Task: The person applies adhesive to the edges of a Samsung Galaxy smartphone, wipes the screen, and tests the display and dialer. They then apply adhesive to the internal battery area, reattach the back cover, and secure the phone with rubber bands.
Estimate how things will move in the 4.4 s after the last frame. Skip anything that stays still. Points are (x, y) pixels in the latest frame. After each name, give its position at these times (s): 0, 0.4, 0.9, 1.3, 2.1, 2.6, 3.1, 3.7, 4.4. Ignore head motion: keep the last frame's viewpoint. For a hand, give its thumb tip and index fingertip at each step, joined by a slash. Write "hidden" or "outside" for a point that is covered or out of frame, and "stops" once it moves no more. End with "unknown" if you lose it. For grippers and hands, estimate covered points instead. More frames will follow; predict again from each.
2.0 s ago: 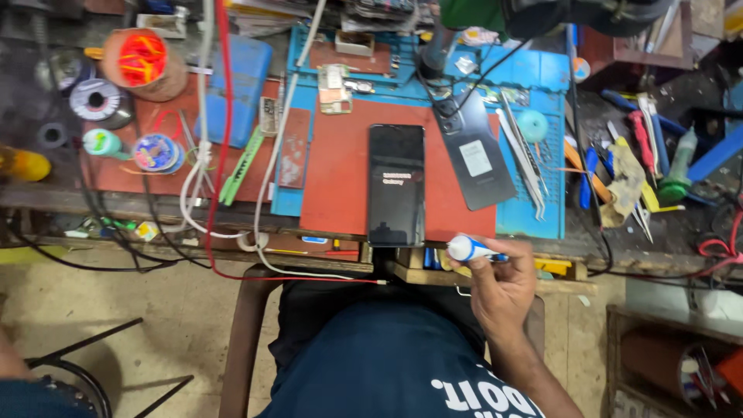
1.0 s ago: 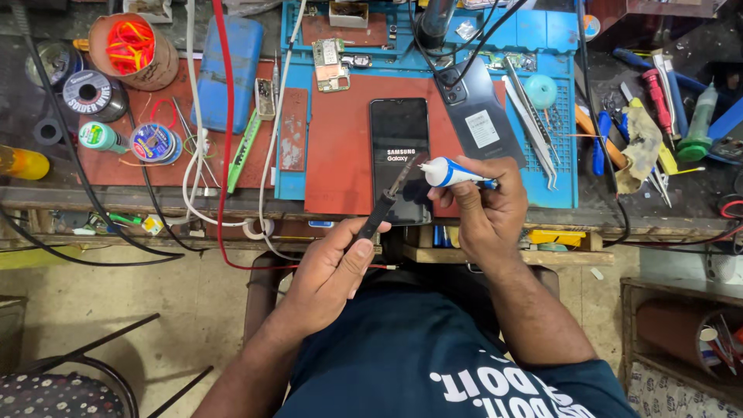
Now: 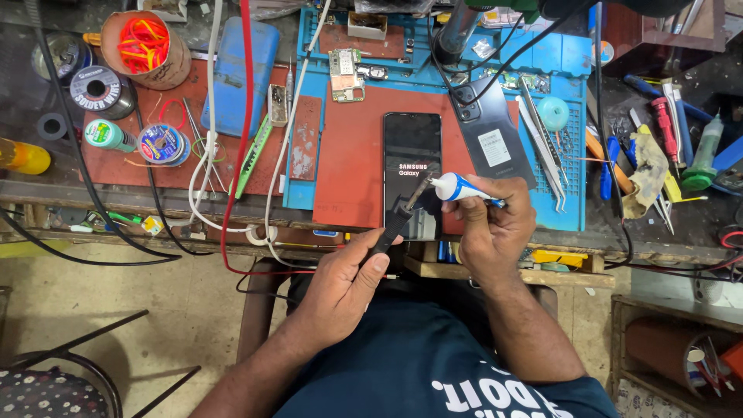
left hand: (385, 256)/(399, 235) (382, 258)/(395, 233) (383, 257)/(394, 231) (382, 257)/(393, 229) (375, 247)/(387, 225) (383, 255)/(385, 226) stops
right hand: (464, 193)/(472, 183) (464, 193)/(474, 183) (465, 192)/(476, 183) (463, 192)/(475, 184) (468, 188)/(480, 170) (470, 189)/(482, 175) stops

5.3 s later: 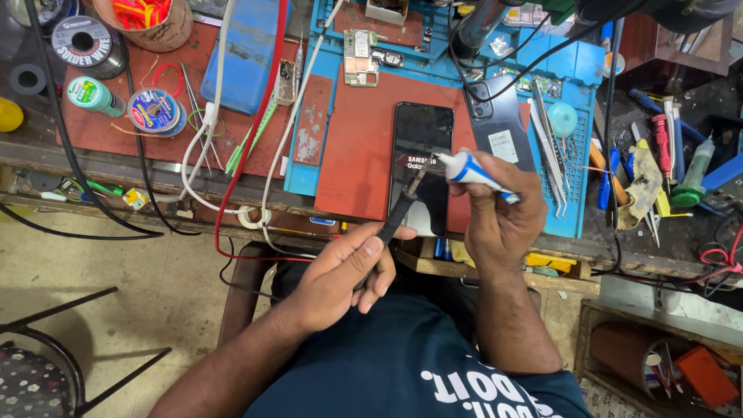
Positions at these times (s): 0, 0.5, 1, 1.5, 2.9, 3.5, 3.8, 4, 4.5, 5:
white and blue glue tube: (477, 173) (474, 174) (476, 175) (474, 174) (477, 177) (478, 176) (477, 177) (527, 165) (565, 183) (581, 234)
black-handled soldering iron: (398, 212) (399, 216) (400, 214) (397, 217) (401, 217) (402, 217) (399, 218) (384, 222) hidden hidden
left hand: (372, 237)/(408, 235) (372, 242)/(403, 243) (375, 244)/(404, 241) (378, 248)/(406, 235) (380, 248)/(409, 238) (379, 248)/(408, 237) (378, 248)/(407, 237) (350, 260)/(375, 238) (69, 132)/(38, 64) (343, 186)/(355, 163)
right hand: (472, 182)/(488, 164) (475, 183)/(488, 167) (477, 186)/(491, 167) (475, 180)/(493, 171) (480, 184)/(492, 169) (480, 183)/(493, 169) (480, 183)/(493, 170) (543, 175)/(541, 161) (586, 195)/(569, 183) (599, 247)/(591, 223)

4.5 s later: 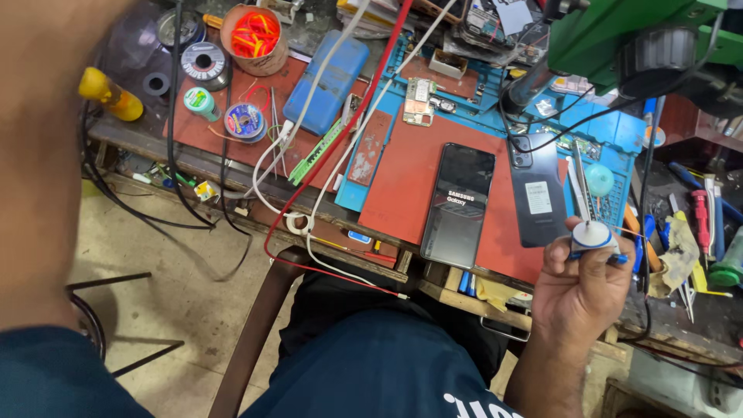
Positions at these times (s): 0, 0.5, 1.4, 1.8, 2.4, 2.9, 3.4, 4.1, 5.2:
white and blue glue tube: (594, 242) (608, 292) outside (642, 278) (525, 265) (507, 263) (487, 267) (514, 268) (501, 266)
stained yellowish cloth: (676, 255) (676, 255) (676, 255) (560, 241) (450, 241) (456, 240) (452, 258) (449, 248) (444, 255)
left hand: (244, 125)/(245, 82) (400, 211)/(414, 193) (463, 275)/(478, 275) (501, 280)/(515, 258) (456, 238)/(470, 231) (456, 246)/(470, 228) (446, 249)/(470, 224) (453, 249)/(459, 225) (446, 258)/(456, 227)
right hand: (613, 254)/(598, 243) (625, 306)/(619, 285) (706, 292)/outside (583, 270)/(651, 290) (527, 273)/(560, 256) (505, 266)/(520, 256) (503, 284)/(508, 268) (517, 272)/(523, 260) (507, 266)/(504, 253)

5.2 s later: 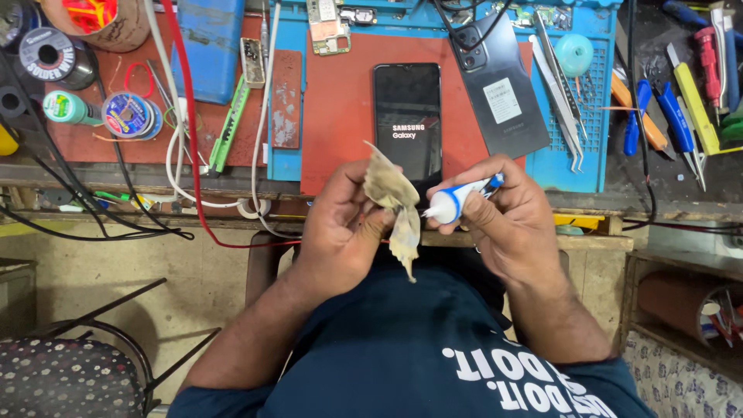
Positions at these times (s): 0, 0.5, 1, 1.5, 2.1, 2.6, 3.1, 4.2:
white and blue glue tube: (461, 197) (459, 190) (449, 213) (549, 222) outside (581, 119) (568, 117) (568, 117)
stained yellowish cloth: (395, 203) (380, 195) (386, 204) (442, 230) (695, 106) (700, 128) stops
Samsung Galaxy smartphone: (407, 132) (407, 132) (407, 132) (407, 132) (407, 132) (407, 132) (412, 144) (435, 115)
left hand: (392, 211)/(392, 171) (380, 202)/(374, 160) (388, 212)/(382, 176) (435, 240)/(428, 211) (402, 222)/(372, 170) (384, 216)/(365, 191) (383, 223)/(349, 184) (375, 101)/(458, 102)
right hand: (467, 197)/(461, 181) (468, 190)/(467, 174) (451, 215)/(457, 200) (542, 242)/(547, 234) (703, 132)/outside (576, 140)/(596, 123) (453, 210)/(449, 175) (473, 141)/(482, 75)

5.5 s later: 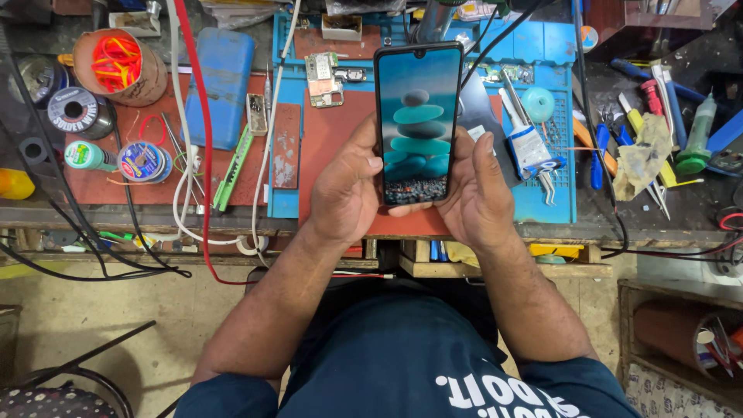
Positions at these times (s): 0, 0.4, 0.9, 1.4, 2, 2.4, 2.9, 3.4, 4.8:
Samsung Galaxy smartphone: (418, 124) (421, 122) (422, 126) (418, 118) (402, 115) (400, 113) (414, 116) (449, 129) (438, 132)
wooden drawer with metal handle: (505, 264) (505, 264) (505, 264) (505, 264) (500, 263) (490, 238) (492, 240) stops
left hand: (375, 157)/(415, 103) (377, 160)/(420, 110) (379, 158)/(432, 120) (380, 138)/(418, 110) (365, 139)/(399, 96) (363, 140)/(396, 97) (374, 150)/(405, 104) (394, 143)/(434, 105) (391, 152)/(420, 120)
right hand: (493, 136)/(421, 125) (498, 134)/(425, 124) (496, 139)/(424, 128) (488, 140)/(424, 124) (464, 285)/(466, 278) (460, 250)/(466, 245) (468, 161)/(456, 137) (498, 146)/(447, 125) (492, 152)/(438, 135)

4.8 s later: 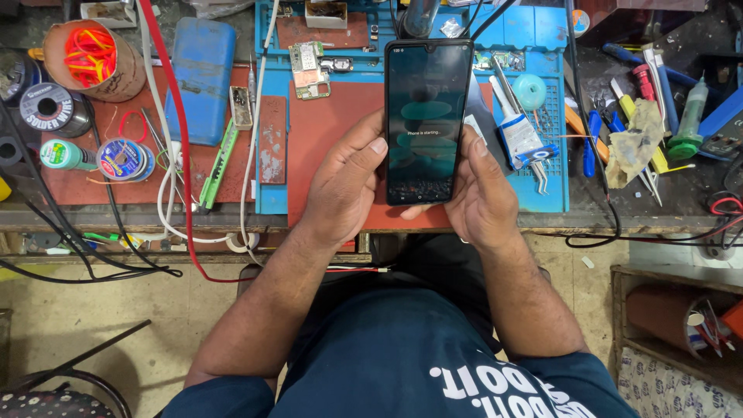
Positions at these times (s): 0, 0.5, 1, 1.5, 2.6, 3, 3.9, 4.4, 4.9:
Samsung Galaxy smartphone: (426, 122) (429, 125) (406, 138) (389, 191) (295, 233) (291, 220) (361, 130) stops
left hand: (379, 145)/(408, 111) (383, 146)/(411, 111) (364, 141)/(397, 120) (344, 194)/(370, 169) (260, 247)/(269, 220) (259, 239)/(265, 204) (326, 151)/(346, 113) stops
right hand: (483, 141)/(427, 126) (486, 143)/(429, 126) (575, 108)/(535, 120) outside (270, 124)/(255, 41) (283, 142)/(288, 64) (440, 85)/(444, 59) (420, 76)/(429, 75) (461, 28)/(461, 22)

